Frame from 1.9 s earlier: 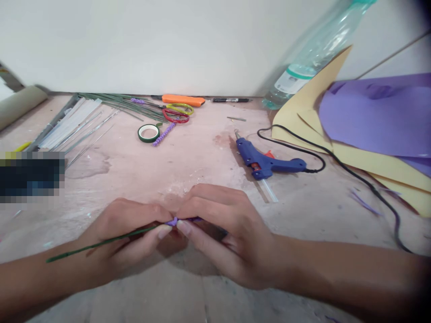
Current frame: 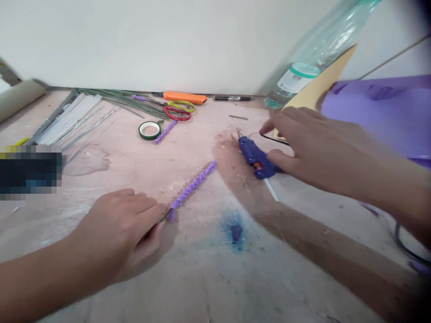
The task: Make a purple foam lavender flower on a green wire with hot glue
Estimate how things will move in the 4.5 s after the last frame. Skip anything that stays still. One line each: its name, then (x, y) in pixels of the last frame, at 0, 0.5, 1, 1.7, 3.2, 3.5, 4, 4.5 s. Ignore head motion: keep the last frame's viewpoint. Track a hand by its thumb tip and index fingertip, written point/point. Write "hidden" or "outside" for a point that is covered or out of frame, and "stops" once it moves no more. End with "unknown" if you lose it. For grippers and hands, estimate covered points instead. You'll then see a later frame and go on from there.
blue hot glue gun: (261, 161) (261, 162) (254, 188) (237, 247) (238, 249) (238, 250) (238, 250) (239, 253)
left hand: (156, 218)/(155, 232) (159, 216)/(163, 220) (156, 226)/(147, 245) (162, 223)/(148, 246) stops
right hand: (264, 147)/(259, 138) (270, 165)/(260, 153) unknown

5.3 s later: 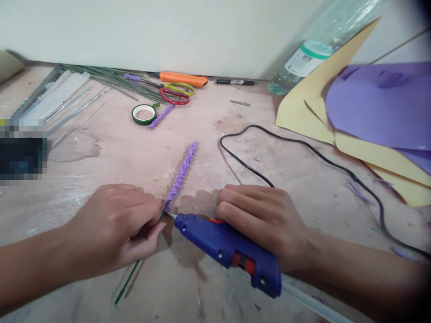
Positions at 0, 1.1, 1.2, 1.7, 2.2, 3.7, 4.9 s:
purple lavender flower on green wire stem: (172, 192) (173, 191) (171, 191) (178, 190) (179, 155) (172, 177) (169, 183)
blue hot glue gun: (230, 248) (226, 261) (252, 270) (276, 168) (279, 165) stops
right hand: (231, 243)/(222, 229) (212, 241)/(219, 234) (230, 244)/(242, 239) (282, 171)/(259, 157) (187, 164)/(187, 172) (177, 177)/(171, 194) (175, 185)/(172, 197)

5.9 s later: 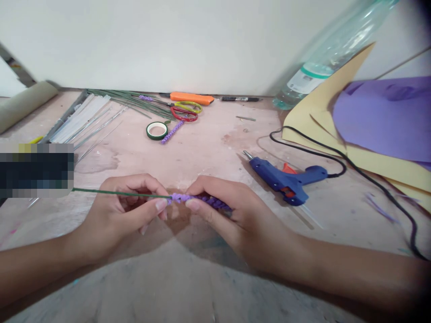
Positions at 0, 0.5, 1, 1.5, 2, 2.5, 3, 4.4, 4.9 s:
purple lavender flower on green wire stem: (184, 198) (184, 199) (184, 206) (184, 203) (185, 195) (184, 200) (182, 210) (183, 225) (182, 225)
left hand: (170, 200)/(167, 211) (172, 201)/(172, 208) (174, 201)/(170, 215) (171, 200)/(169, 211) (160, 235)/(170, 242) (165, 205)/(171, 215) (175, 218)/(168, 230) (177, 226)/(153, 248) (178, 225)/(158, 251)
right hand: (187, 200)/(182, 209) (189, 207)/(187, 215) (188, 209)/(194, 220) (189, 204)/(193, 212) (198, 188)/(195, 199) (190, 200)/(191, 201) (194, 204)/(191, 208) (200, 217)/(195, 224) (196, 228)/(182, 232)

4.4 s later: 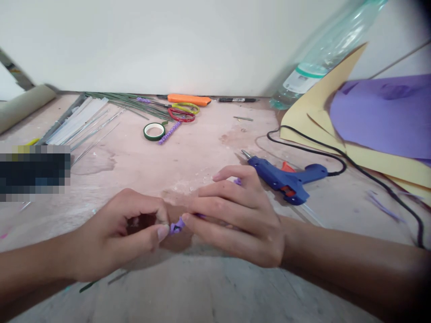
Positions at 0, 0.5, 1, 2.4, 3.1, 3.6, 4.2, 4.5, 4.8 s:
purple lavender flower on green wire stem: (179, 225) (178, 225) (178, 233) (179, 240) (180, 245) (174, 249) (177, 245) (178, 245) (180, 246)
left hand: (173, 227)/(149, 250) (174, 226)/(153, 253) (178, 228)/(160, 256) (167, 233)/(160, 248) (162, 236)/(165, 248) (146, 190)/(127, 223) (162, 240)/(148, 268) (167, 244)/(146, 272) (160, 196)/(135, 229)
right hand: (196, 216)/(192, 224) (193, 228)/(178, 232) (195, 232)/(185, 231) (198, 247)/(190, 247) (200, 260)/(189, 254) (193, 257)/(178, 247) (189, 249)/(166, 255) (185, 252)/(166, 266) (183, 254)/(161, 264)

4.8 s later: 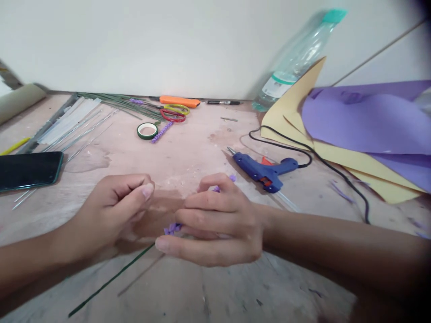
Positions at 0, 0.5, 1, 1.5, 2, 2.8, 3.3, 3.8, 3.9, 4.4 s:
purple lavender flower on green wire stem: (174, 228) (177, 225) (176, 228) (175, 237) (176, 240) (158, 166) (157, 168) stops
left hand: (155, 187)/(132, 216) (164, 223)/(152, 242) (165, 228)/(153, 244) (166, 243)/(148, 258) (163, 194)/(158, 204) (155, 175)/(144, 199) (157, 180)/(146, 203) stops
right hand: (176, 233)/(157, 244) (179, 228)/(168, 237) (185, 232)/(167, 241) (176, 249)/(164, 256) (175, 249)/(165, 252) (212, 172)/(196, 166) (203, 174)/(193, 167) (201, 171)/(189, 167) (200, 172)/(188, 170) (204, 170)/(203, 178)

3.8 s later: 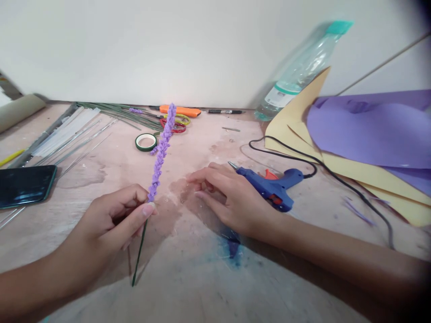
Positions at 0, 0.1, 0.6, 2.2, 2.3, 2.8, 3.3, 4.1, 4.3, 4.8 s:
purple lavender flower on green wire stem: (154, 188) (153, 187) (154, 187) (142, 193) (148, 203) (163, 215) (161, 209) (154, 216) (168, 207) (191, 208)
left hand: (152, 202)/(139, 228) (153, 203)/(138, 229) (153, 202)/(141, 227) (143, 209)/(146, 233) (149, 222)/(154, 246) (139, 196)/(141, 207) (147, 202)/(142, 217) (152, 213)/(136, 245) (140, 195)/(126, 231) (144, 197)/(130, 226)
right hand: (201, 187)/(188, 183) (200, 189)/(187, 186) (205, 187)/(202, 197) (171, 144)/(161, 148) (164, 166)/(153, 177) (157, 224)/(193, 244) (163, 216)/(175, 223) (156, 225)/(161, 222) (174, 215)/(185, 219) (175, 224)/(182, 213)

